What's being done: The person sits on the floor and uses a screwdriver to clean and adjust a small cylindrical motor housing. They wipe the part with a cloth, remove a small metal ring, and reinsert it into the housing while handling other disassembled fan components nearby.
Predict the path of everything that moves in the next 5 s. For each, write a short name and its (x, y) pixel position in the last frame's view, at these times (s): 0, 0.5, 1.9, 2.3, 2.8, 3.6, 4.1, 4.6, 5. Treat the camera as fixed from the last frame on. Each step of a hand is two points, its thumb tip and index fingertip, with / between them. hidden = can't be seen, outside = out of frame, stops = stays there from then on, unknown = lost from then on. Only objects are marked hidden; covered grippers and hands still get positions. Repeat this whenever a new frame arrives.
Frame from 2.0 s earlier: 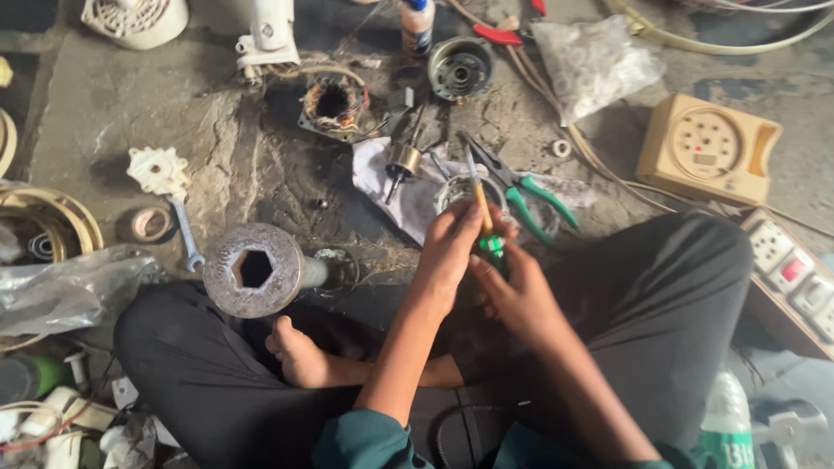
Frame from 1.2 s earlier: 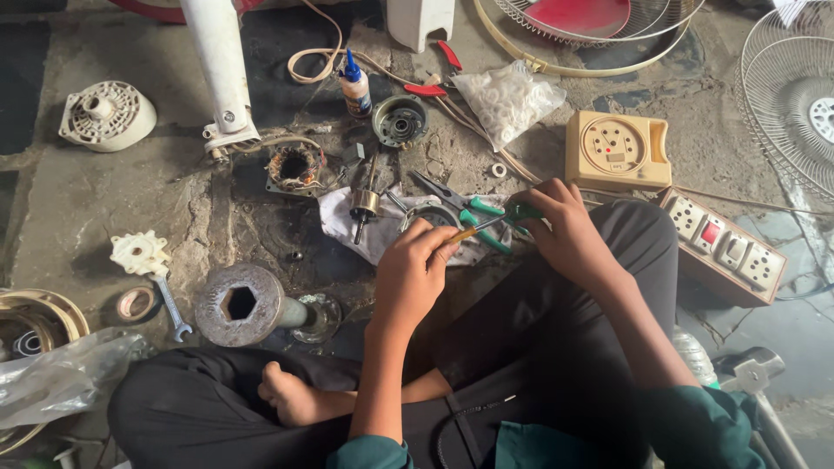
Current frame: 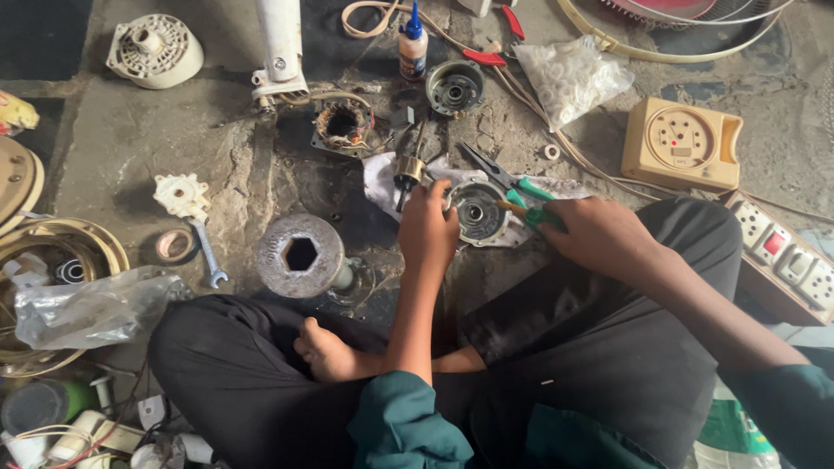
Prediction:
green-handled screwdriver with yellow sleeve: (532, 216) (531, 217) (537, 247) (531, 259) (534, 238) (527, 239) (528, 243) (528, 253) (519, 258)
round metal motor housing with side pin: (476, 212) (479, 212) (496, 224) (498, 226) (493, 224) (494, 222) (495, 225) (493, 231) (489, 228)
left hand: (455, 203)/(450, 177) (499, 238)/(453, 175) (527, 259)/(478, 203) (528, 264)/(478, 205) (526, 260)/(476, 203) (526, 257)/(476, 201) (525, 260)/(475, 207) (528, 268)/(474, 218) (517, 266)/(468, 216)
right hand: (541, 230)/(553, 222) (549, 234)/(557, 219) (553, 274)/(544, 235) (557, 294)/(548, 246) (552, 264)/(522, 227) (542, 261)/(509, 229) (534, 262)/(511, 237) (535, 273)/(513, 245) (525, 280)/(512, 251)

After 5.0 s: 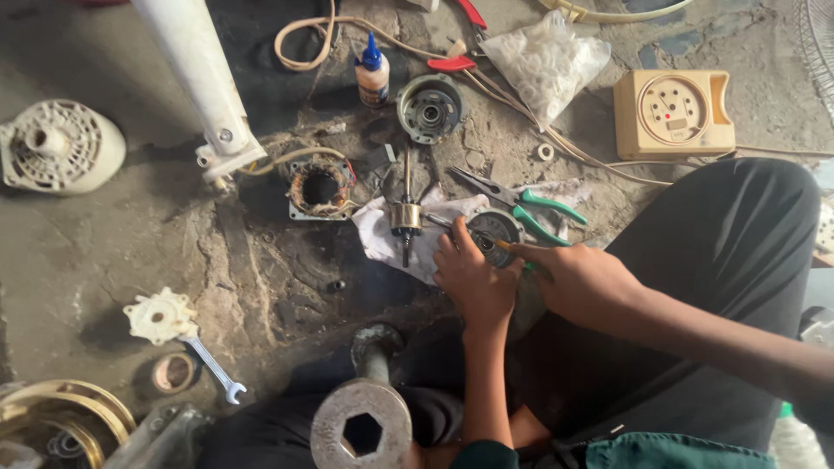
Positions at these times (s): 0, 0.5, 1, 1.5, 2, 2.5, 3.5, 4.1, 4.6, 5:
green-handled screwdriver with yellow sleeve: (524, 254) (543, 253) (567, 262) (544, 267) (520, 245) (514, 233) (529, 240) (527, 273) (522, 272) (534, 258)
round metal motor housing with side pin: (493, 238) (488, 235) (468, 250) (456, 246) (459, 238) (470, 231) (497, 239) (494, 258) (493, 251) (497, 246)
left hand: (521, 258)/(461, 219) (516, 259)/(456, 215) (439, 249)/(425, 253) (436, 242)/(415, 228) (438, 242)/(423, 243) (490, 240)/(430, 222) (499, 241)/(459, 236) (487, 256)/(455, 244) (487, 253)/(456, 243) (496, 246)/(460, 239)
right hand: (536, 276)/(515, 247) (553, 284)/(536, 241) (566, 288)/(569, 239) (546, 293)/(539, 247) (534, 270)/(504, 233) (525, 247)/(496, 230) (542, 252)/(512, 239) (536, 294)/(506, 259) (530, 297)/(503, 257) (542, 276)/(509, 249)

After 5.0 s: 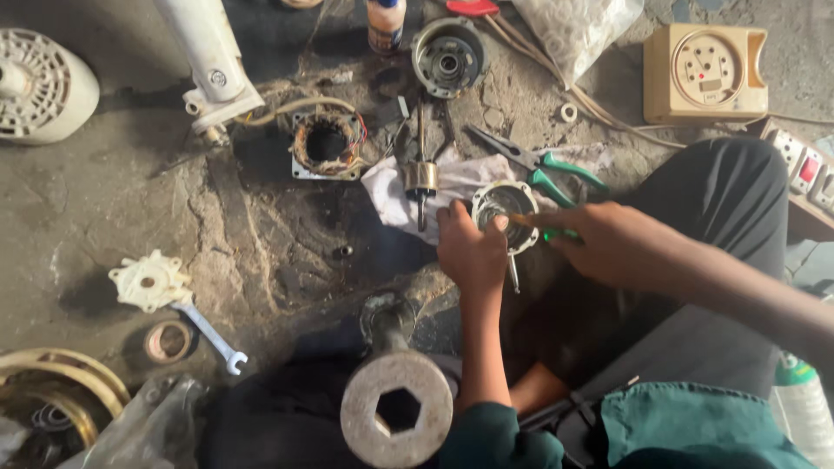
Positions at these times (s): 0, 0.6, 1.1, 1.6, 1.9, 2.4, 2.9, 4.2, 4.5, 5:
green-handled screwdriver with yellow sleeve: (545, 228) (554, 210) (558, 253) (546, 254) (545, 248) (572, 255) (537, 254) (522, 182) (506, 177) (551, 201)
round metal motor housing with side pin: (504, 216) (511, 225) (516, 240) (506, 230) (508, 225) (456, 201) (466, 211) (485, 194) (491, 194) (514, 206)
left hand: (503, 216)/(465, 207) (510, 223)/(478, 222) (507, 244)/(486, 239) (499, 233)/(475, 231) (499, 227)/(470, 226) (465, 208)/(434, 207) (452, 211)/(424, 206) (499, 203)/(442, 178) (502, 190)/(451, 173) (512, 201)/(476, 190)
right hand: (553, 247)/(519, 218) (553, 224)/(529, 214) (558, 278)/(529, 239) (549, 279)/(523, 236) (547, 273)/(527, 229) (574, 281)/(575, 236) (543, 274)/(528, 233) (534, 190)/(508, 190) (498, 189)/(520, 195) (552, 211)/(527, 194)

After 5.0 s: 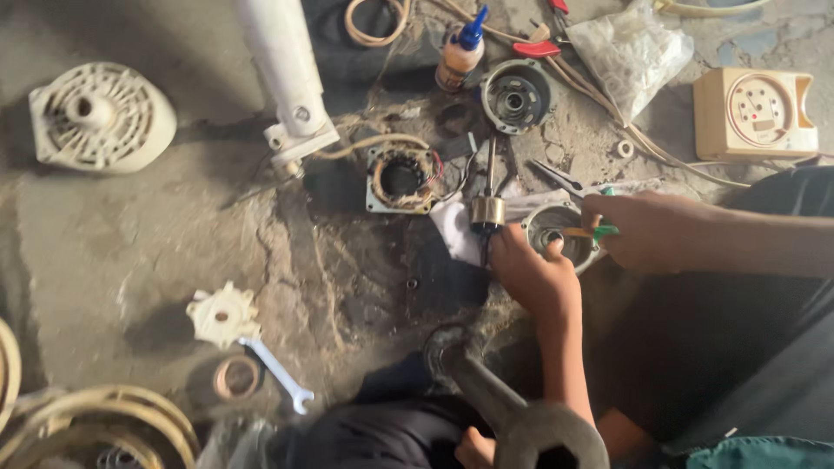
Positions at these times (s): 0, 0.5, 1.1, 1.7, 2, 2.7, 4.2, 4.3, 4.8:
green-handled screwdriver with yellow sleeve: (597, 232) (608, 251) (598, 250) (587, 254) (565, 252) (564, 244) (564, 229) (564, 228) (562, 217)
round metal motor housing with side pin: (560, 237) (558, 241) (555, 234) (537, 231) (515, 227) (506, 226) (527, 222) (527, 222) (536, 222)
left hand: (557, 232)/(522, 220) (554, 241)/(521, 231) (546, 228)/(519, 220) (534, 223)/(486, 212) (510, 223)/(467, 217) (503, 222)/(463, 211) (526, 219)/(488, 213) (527, 220)/(490, 212) (535, 217)/(493, 208)
right hand: (599, 242)/(571, 224) (607, 264)/(592, 247) (596, 271)/(589, 251) (592, 277)/(583, 251) (562, 273)/(561, 243) (563, 265)/(556, 230) (582, 246)/(564, 226) (579, 242)/(555, 222) (577, 232)/(552, 217)

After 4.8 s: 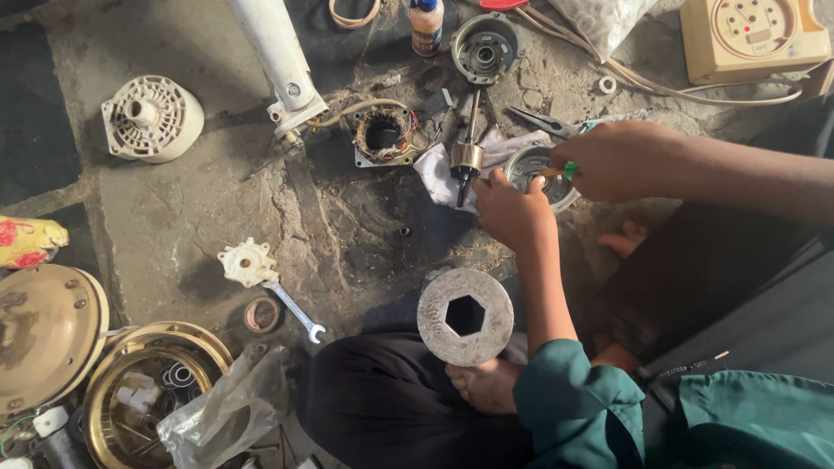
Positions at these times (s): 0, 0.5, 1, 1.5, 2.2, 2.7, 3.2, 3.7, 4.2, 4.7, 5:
green-handled screwdriver with yellow sleeve: (568, 171) (566, 169) (576, 170) (597, 187) (599, 203) (589, 208) (587, 204) (636, 213) (631, 201) (633, 201) (629, 206)
round metal motor housing with side pin: (542, 179) (542, 179) (543, 182) (554, 190) (559, 200) (549, 205) (545, 200) (535, 210) (514, 197) (529, 181) (526, 190)
left hand: (540, 174)/(499, 169) (542, 167)/(498, 164) (549, 166)/(497, 153) (550, 181)/(510, 171) (555, 201)/(524, 194) (542, 209)/(514, 203) (538, 202)/(505, 194) (509, 185)/(506, 182) (504, 205)/(479, 192) (513, 174)/(486, 161) (503, 186)/(484, 172)
right hand: (583, 183)/(559, 173) (589, 181)/(567, 172) (594, 178)/(559, 173) (614, 199)/(576, 181) (624, 222)/(584, 195) (603, 221)/(572, 198) (601, 220)/(572, 197) (642, 236)/(630, 202) (638, 223)/(628, 186) (642, 225)/(630, 185) (642, 227)/(626, 193)

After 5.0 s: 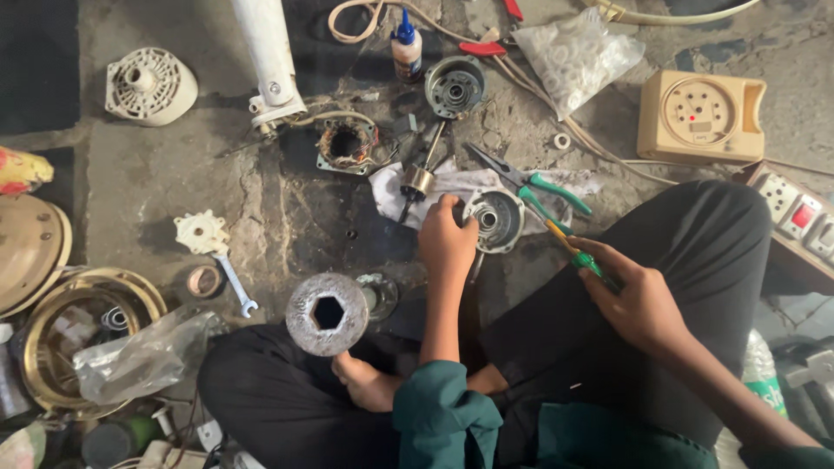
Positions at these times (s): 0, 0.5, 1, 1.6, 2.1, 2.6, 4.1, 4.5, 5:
green-handled screwdriver with yellow sleeve: (577, 255) (576, 250) (557, 250) (533, 222) (518, 202) (511, 198) (540, 213) (533, 209) (505, 208)
round metal motor housing with side pin: (491, 220) (488, 213) (493, 212) (491, 214) (487, 210) (487, 211) (513, 217) (510, 216) (475, 217)
left hand: (471, 212)/(457, 195) (474, 195)/(454, 184) (503, 198)/(480, 172) (503, 196)/(474, 169) (498, 199)/(463, 182) (496, 202)/(457, 175) (495, 215)/(489, 209) (489, 207)/(482, 204) (471, 204)/(455, 204)
right hand: (584, 277)/(577, 242) (583, 272)/(576, 235) (558, 267)/(545, 234) (531, 237)/(515, 210) (517, 216)/(493, 202) (498, 215)/(482, 204) (533, 231)/(513, 213) (530, 219)/(503, 203) (496, 229)/(471, 206)

